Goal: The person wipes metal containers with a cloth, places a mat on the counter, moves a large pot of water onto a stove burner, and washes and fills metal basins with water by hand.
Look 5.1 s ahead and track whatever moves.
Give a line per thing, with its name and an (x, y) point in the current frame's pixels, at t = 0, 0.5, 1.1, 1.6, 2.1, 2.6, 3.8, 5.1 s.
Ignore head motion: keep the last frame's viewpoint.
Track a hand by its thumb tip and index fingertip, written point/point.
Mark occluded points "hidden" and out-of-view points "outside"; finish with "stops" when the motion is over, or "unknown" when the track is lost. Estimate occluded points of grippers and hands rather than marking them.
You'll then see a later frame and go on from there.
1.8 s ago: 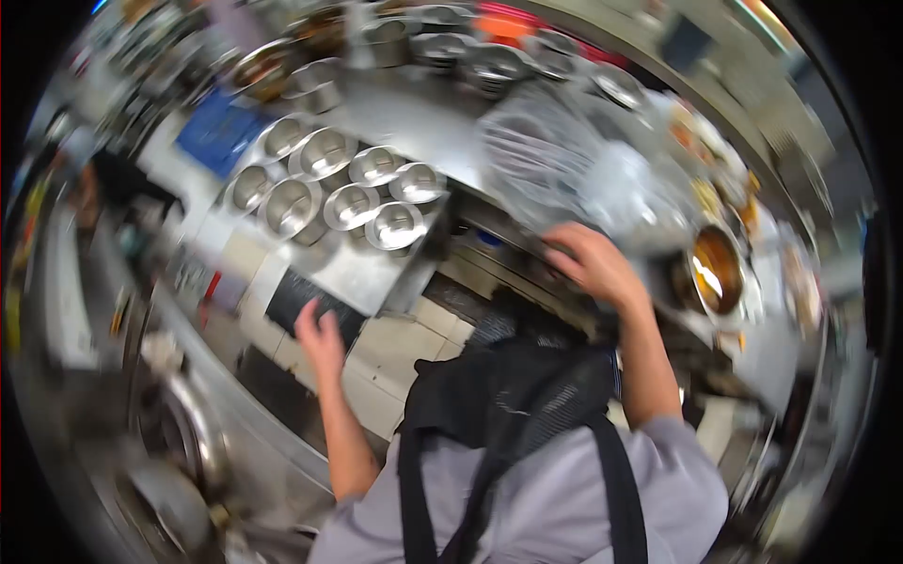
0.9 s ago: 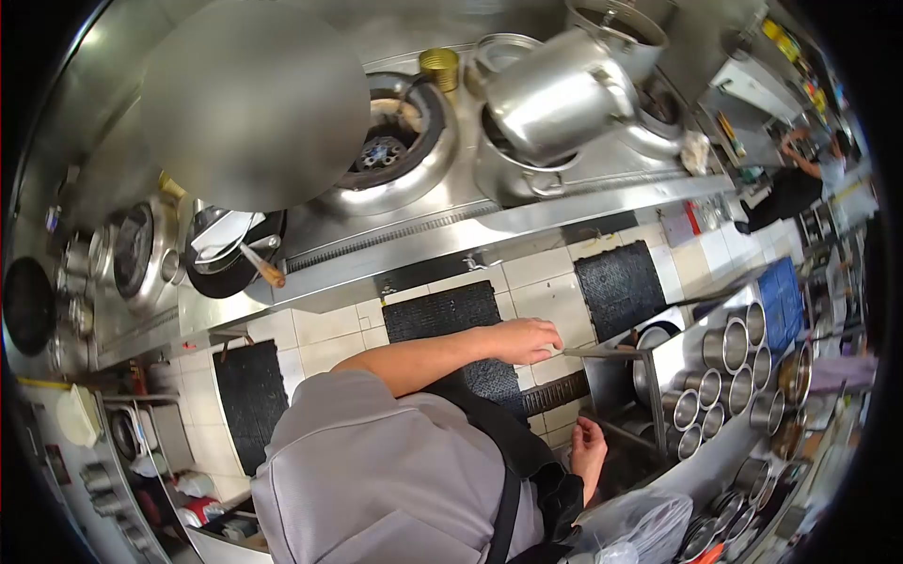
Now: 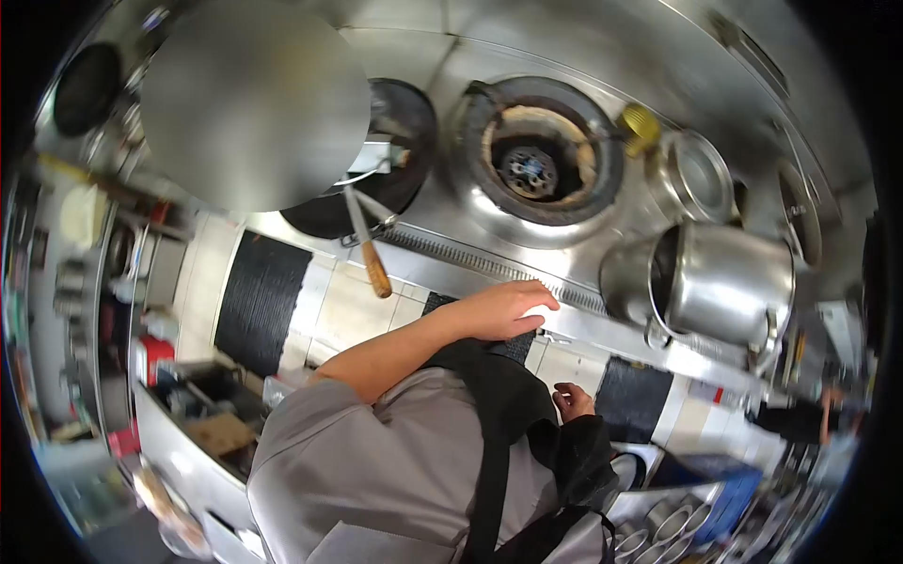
black wok holding utensils: (374, 158) (374, 158) (374, 158) (374, 158) (352, 158) (352, 156) (515, 143) (538, 146)
left hand: (540, 320)/(552, 306) (426, 256)/(429, 233) (291, 235)/(283, 230) (241, 135)/(241, 130) (332, 76)/(332, 67) (330, 79)/(331, 72) (501, 31)/(506, 25) (343, 38)/(350, 25)
right hand: (556, 392)/(560, 385) (580, 332)/(581, 322) (477, 330)/(480, 323) (365, 302)/(371, 287) (353, 248)/(356, 246) (352, 228)/(353, 232) (540, 244)/(527, 248) (413, 277)/(422, 277)

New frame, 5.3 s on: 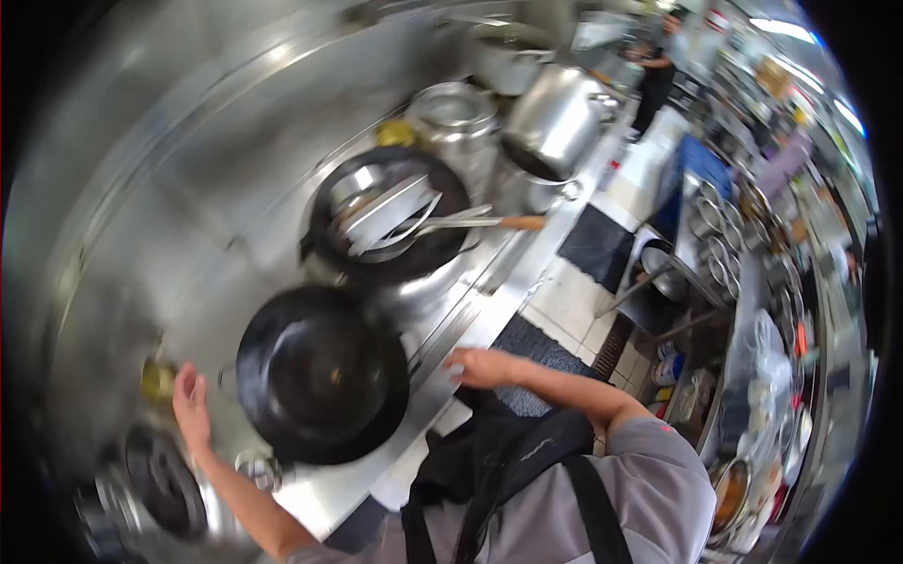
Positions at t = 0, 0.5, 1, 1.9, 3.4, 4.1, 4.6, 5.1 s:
empty black wok: (322, 375) (317, 373) (318, 373) (459, 397) (527, 329) (503, 318) hidden hidden
left hand: (199, 379)/(189, 365) (256, 495)/(252, 488) (245, 453)/(239, 446) (332, 453)/(313, 440) (481, 459)/(474, 461) (472, 424)/(466, 420) (477, 439)/(469, 441) (462, 468)/(457, 475)
right hand: (456, 378)/(449, 366) (409, 336)/(421, 329) (408, 359)/(407, 354) (559, 410)/(554, 405) (560, 342)/(560, 343) (520, 325)/(518, 324) (489, 317)/(486, 318) (558, 324)/(557, 324)

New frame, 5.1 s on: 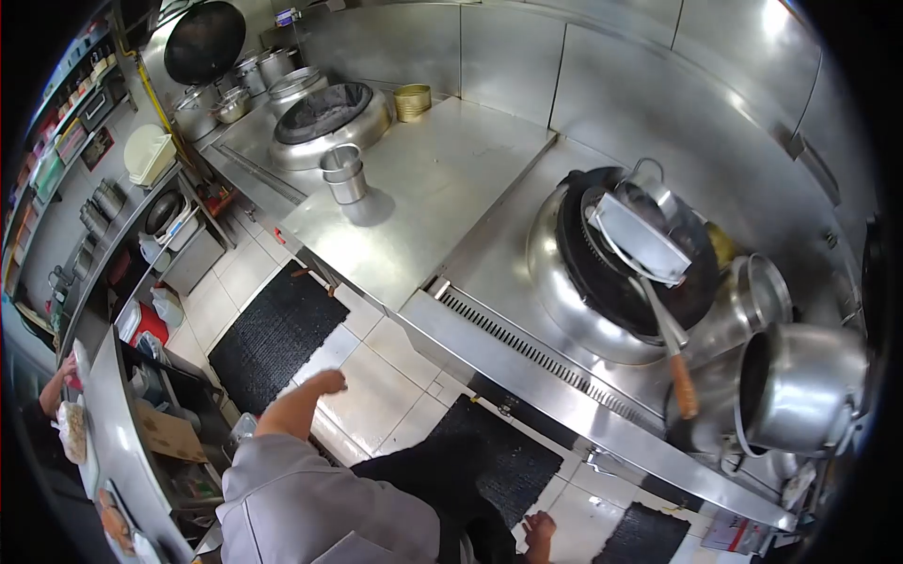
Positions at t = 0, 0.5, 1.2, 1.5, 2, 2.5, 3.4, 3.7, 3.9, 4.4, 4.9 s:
small steel cup with wide rim: (341, 165) (341, 165) (386, 183) (401, 226) (414, 223) (411, 190) (409, 198) (409, 200) (407, 197) (462, 170) (545, 135)
small steel cup: (348, 189) hidden hidden hidden hidden (401, 211) (396, 214) (397, 213) (393, 210) (400, 212) (465, 225)
left hand: (349, 390)/(342, 387) (324, 194)/(316, 188) (364, 182)/(374, 170) (389, 214)/(397, 205) (382, 204)/(408, 188) (380, 187)/(403, 166) (375, 200)/(402, 173) (375, 204)/(402, 175) (371, 205)/(400, 175) (371, 213)/(395, 184) (459, 193)/(463, 226)
right hand: (540, 512)/(539, 510) (522, 538)/(523, 538) (449, 332)/(462, 328) (406, 244)/(412, 257) (421, 250)/(424, 255) (418, 215)/(421, 220) (415, 223)/(414, 225) (415, 222)/(414, 225) (412, 216)/(411, 218) (464, 182)/(479, 172) (556, 180)/(564, 129)

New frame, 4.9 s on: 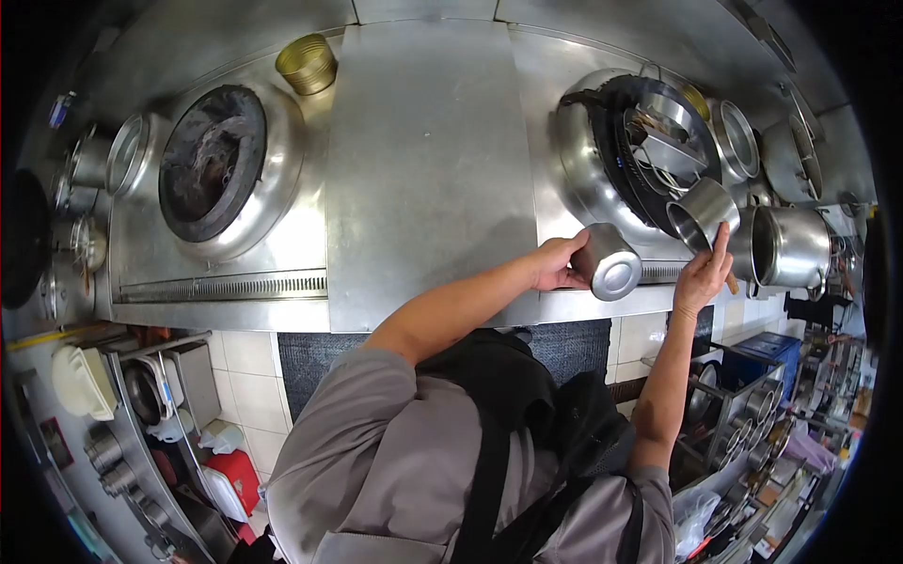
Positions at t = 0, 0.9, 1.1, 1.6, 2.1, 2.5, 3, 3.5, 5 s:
small steel cup with wide rim: (703, 216) (462, 205) stops
small steel cup: (607, 262) (390, 214) stops
left hand: (584, 230)/(590, 252) (457, 246)/(454, 219) (469, 236)/(468, 206) (686, 346)/(692, 337) (621, 435)/(621, 430) (585, 456)/(586, 452) (572, 452)/(573, 449) (562, 469)/(563, 466) (408, 319)/(409, 308)
right hand: (707, 251)/(724, 222) (520, 242)/(525, 228) (612, 302)/(611, 292) (618, 443)/(611, 442) (498, 521)/(495, 520) (493, 530)/(489, 535) (483, 532)/(478, 536) (489, 529)/(485, 532) (508, 364)/(506, 352)

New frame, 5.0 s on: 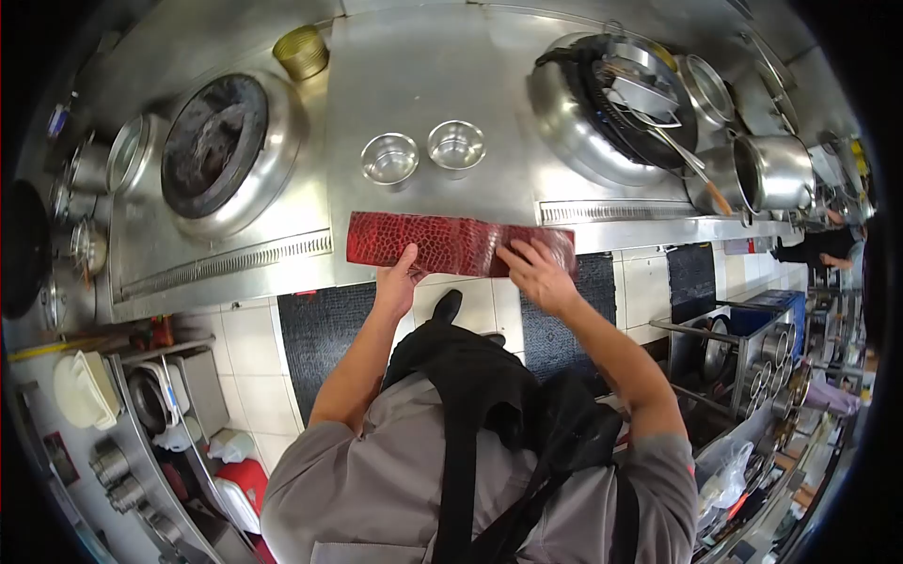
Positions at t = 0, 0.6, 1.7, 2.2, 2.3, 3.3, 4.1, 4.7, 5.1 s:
red textured mat: (461, 245) (428, 235) (432, 240) (432, 240) (434, 239) (479, 227) stops
left hand: (414, 247)/(414, 239) (441, 262)/(432, 235) (433, 262)/(420, 231) (434, 263)/(420, 230) (433, 259)/(419, 225) (442, 247)/(438, 228) (746, 287)/(753, 279) (781, 266)/(783, 262) (798, 239)/(799, 235)
right hand: (519, 282)/(515, 271) (468, 242)/(468, 220) (485, 250)/(495, 215) (487, 247)/(497, 215) (491, 240)/(499, 216) (554, 249)/(560, 231) (727, 336)/(721, 342) (783, 310)/(783, 307) (809, 289)/(807, 289)

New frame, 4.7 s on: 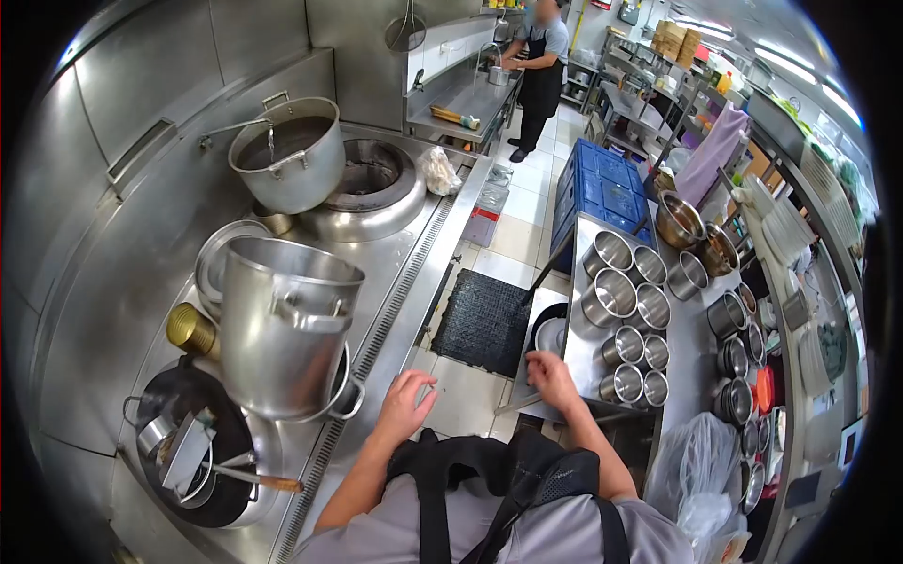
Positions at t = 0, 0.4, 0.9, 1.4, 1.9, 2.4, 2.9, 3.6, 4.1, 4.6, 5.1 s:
large aluminum pot of water: (289, 155) (289, 155) (289, 155) (289, 155) (289, 155) (289, 155) (289, 155) (295, 144) (317, 140) (350, 133) (359, 133)
left hand: (434, 394)/(432, 382) (448, 248)/(445, 241) (385, 175)/(378, 173) (302, 89)/(294, 90) (287, 104)/(273, 114) (254, 144)/(248, 147) (271, 159)/(270, 171) (289, 141)/(300, 141) (302, 134)/(313, 135) (316, 118)/(326, 119) (315, 125)/(322, 132)
right hand: (533, 366)/(531, 357) (553, 226)/(552, 226) (453, 98)/(449, 99) (414, 87)/(411, 87) (414, 97)/(411, 97) (387, 93)/(384, 94) (295, 83)/(290, 87) (281, 95)/(281, 101) (312, 89)/(312, 96) (361, 85)/(363, 92) (384, 81)/(387, 89)

